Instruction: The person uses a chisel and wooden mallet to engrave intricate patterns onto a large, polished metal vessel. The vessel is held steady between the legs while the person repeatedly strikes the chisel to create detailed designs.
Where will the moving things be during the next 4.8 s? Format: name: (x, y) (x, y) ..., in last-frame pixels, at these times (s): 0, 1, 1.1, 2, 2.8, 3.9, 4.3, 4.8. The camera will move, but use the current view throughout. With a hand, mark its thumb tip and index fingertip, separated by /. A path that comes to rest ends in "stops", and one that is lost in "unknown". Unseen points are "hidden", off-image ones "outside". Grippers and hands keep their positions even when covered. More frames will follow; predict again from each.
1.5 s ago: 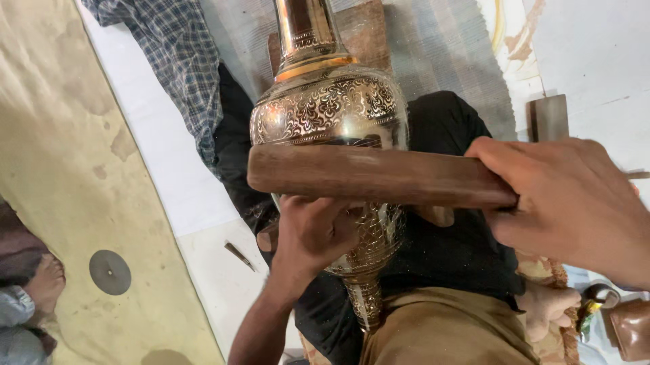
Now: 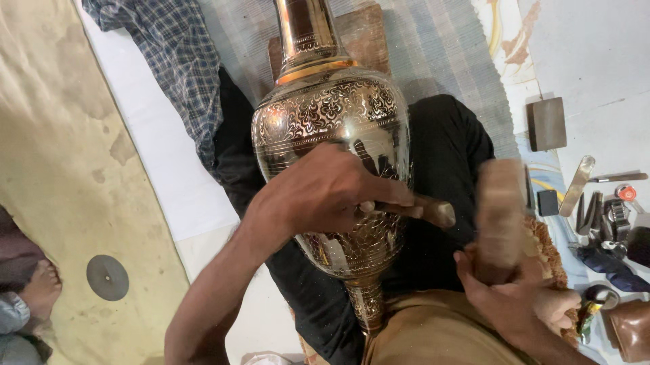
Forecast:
flat wooden mallet stick: (500, 221) (456, 178) (468, 184) (387, 159) (311, 207) (293, 194) (466, 98) (434, 183)
small metal engraving chisel: (396, 209) (368, 195) (374, 202) hidden hidden hidden (300, 195) (354, 178)
left hand: (366, 197)/(415, 199) (330, 205)/(374, 180) (337, 196)/(385, 184) (310, 205)/(331, 185) (315, 229)/(301, 208) (315, 212)/(312, 199) (315, 198)/(291, 183) (328, 190)/(357, 158)
right hand: (461, 261)/(476, 249) (463, 253)/(475, 222) (469, 255)/(485, 231) (484, 200)/(476, 166) (423, 208)/(407, 165) (404, 190)/(374, 140) (437, 204)/(444, 183) (457, 255)/(479, 222)

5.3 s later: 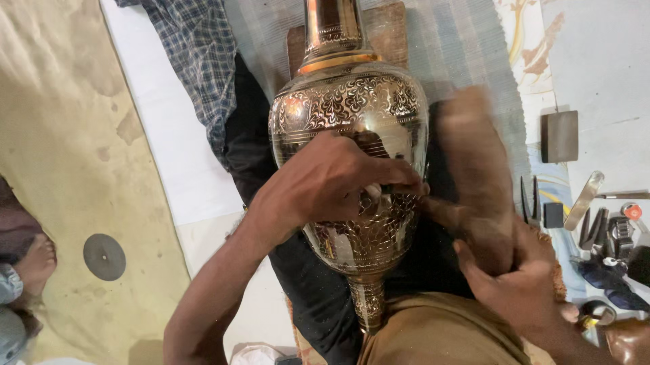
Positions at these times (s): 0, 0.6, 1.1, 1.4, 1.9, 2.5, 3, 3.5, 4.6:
flat wooden mallet stick: (481, 182) (444, 200) (373, 140) (351, 164) (357, 125) (387, 158) (455, 178) (498, 204) (501, 116)
small metal engraving chisel: (403, 190) (382, 201) (350, 189) (352, 186) (356, 182) (370, 177) (382, 172) (424, 177) (391, 166)
left hand: (372, 191)/(419, 177) (366, 198)/(411, 187) (326, 189)/(349, 176) (323, 194)/(335, 176) (335, 181)/(352, 163) (337, 191)/(370, 166) (370, 188)/(388, 172) (380, 167)/(443, 162) (356, 176)/(399, 143)
right hand: (463, 247)/(482, 235) (474, 253)/(492, 237) (486, 214)/(472, 174) (488, 186)/(471, 151) (433, 207)/(431, 185) (490, 209)/(484, 168) (466, 255)/(476, 230) (455, 276)/(469, 257) (538, 215)/(536, 174)

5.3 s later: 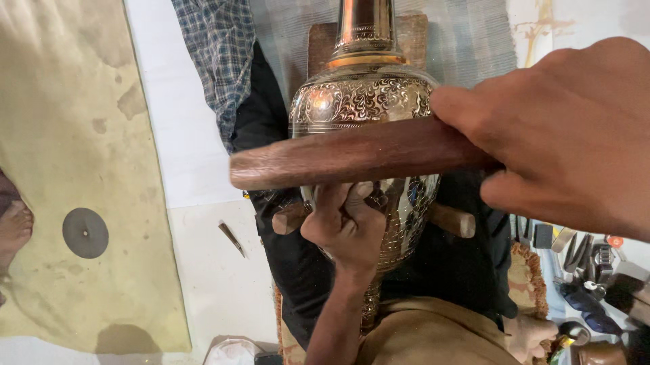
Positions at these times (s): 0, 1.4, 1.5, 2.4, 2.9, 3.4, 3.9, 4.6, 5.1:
flat wooden mallet stick: (371, 152) (464, 97) (425, 143) (335, 153) (426, 84) (518, 186) (511, 193) (431, 111) (365, 159)
small metal engraving chisel: hidden (399, 165) (374, 178) (378, 171) (379, 168) (428, 191) (384, 162) (386, 160) (377, 170)
left hand: (350, 186)/(352, 163) (362, 184)/(392, 150) (356, 179)/(373, 152) (346, 189)/(339, 164) (356, 183)/(369, 157) (371, 188)/(430, 181) (370, 170)/(388, 139) (355, 183)/(374, 144) (343, 192)/(335, 168)
right hand: (510, 175)/(486, 138) (526, 207)/(528, 174) (532, 199)/(526, 166) (477, 171)/(457, 129) (523, 184)/(508, 143) (504, 243)/(519, 224) (474, 266)/(490, 246) (545, 199)/(534, 157) (492, 175)/(467, 129)

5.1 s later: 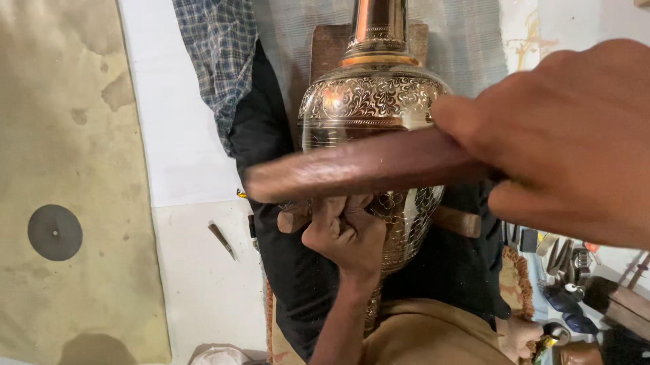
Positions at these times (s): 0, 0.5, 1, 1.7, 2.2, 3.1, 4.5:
flat wooden mallet stick: (376, 164) (380, 141) (529, 204) (500, 180) (399, 157) (341, 178) (471, 244)
small metal engraving chisel: (383, 176) (375, 185) (426, 202) (377, 179) hidden hidden (425, 229)
left hand: (348, 197)/(342, 173) (358, 184)/(372, 173) (381, 199)/(437, 188) (366, 175)/(376, 161) (350, 185)/(364, 166) (347, 200)/(344, 189) (394, 209)/(444, 222)
right hand: (499, 182)/(474, 139) (529, 198)/(513, 171) (505, 255)/(521, 234) (476, 253)/(494, 234) (517, 195)/(506, 158) (476, 201)/(449, 150) (457, 282)/(474, 268)

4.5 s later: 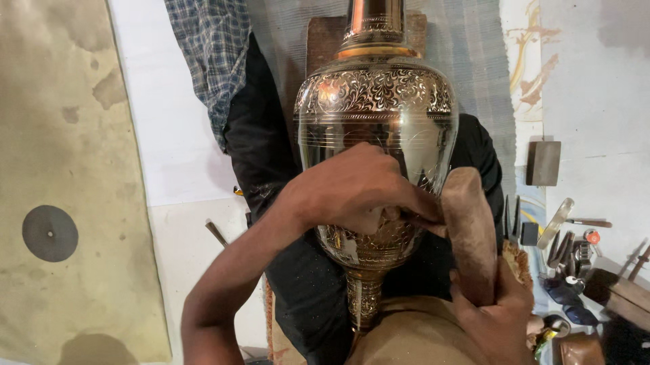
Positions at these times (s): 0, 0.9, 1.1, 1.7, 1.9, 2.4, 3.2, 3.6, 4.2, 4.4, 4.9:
flat wooden mallet stick: (470, 235) (312, 167) (320, 173) (485, 223) (465, 210) (481, 242) (351, 170) (349, 185) (430, 199) (555, 279) (497, 244)
small metal engraving chisel: (421, 222) hidden hidden (400, 188) (414, 196) (422, 223) hidden hidden hidden (418, 221) (426, 211)
left hand: (390, 202)/(442, 215) (344, 207)/(345, 187) (343, 207)/(345, 186) (364, 193)/(404, 170) (367, 192)/(429, 182) (389, 199)/(441, 212) (337, 212)/(335, 187) (340, 214)/(344, 199) (363, 206)/(416, 193) (366, 199)/(427, 207) (374, 194)/(447, 201)
right hand: (456, 274)/(473, 260) (463, 207)/(455, 148) (476, 204)/(461, 153) (433, 283)/(446, 270) (441, 270)/(457, 257) (458, 263)/(467, 267) (460, 232)/(450, 187) (474, 209)/(455, 160) (484, 261)/(495, 242) (473, 264)/(484, 265) (442, 274)/(455, 270)

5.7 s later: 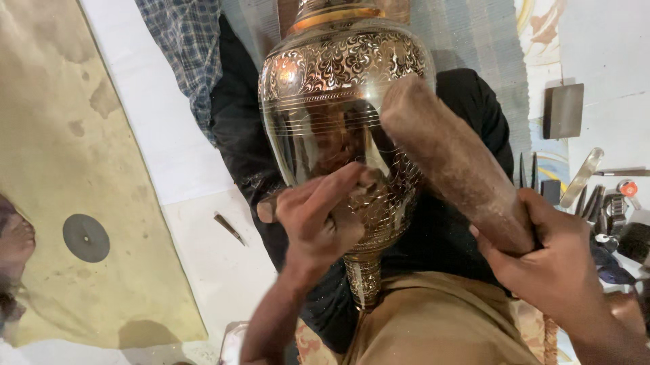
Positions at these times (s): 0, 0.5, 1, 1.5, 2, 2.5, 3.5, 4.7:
flat wooden mallet stick: (459, 167) (329, 190) (350, 172) (470, 136) (450, 204) (468, 187) (457, 160) (341, 168)
small metal engraving chisel: (366, 182) (376, 183) (386, 184) (395, 185) (406, 199) (416, 174) (400, 178) hidden
left hand: (345, 187)/(366, 159) (341, 201)/(334, 188) (339, 193)/(355, 173) (359, 207)/(388, 175) (366, 184)/(413, 185) (367, 174)/(427, 157) (361, 188)/(398, 163) (351, 201)/(363, 175)
right hand: (483, 232)/(500, 203) (504, 206)/(479, 164) (488, 199)/(473, 153) (487, 204)/(495, 168) (456, 249)/(473, 235) (451, 244)/(468, 228) (492, 220)/(497, 187) (512, 201)/(495, 157)

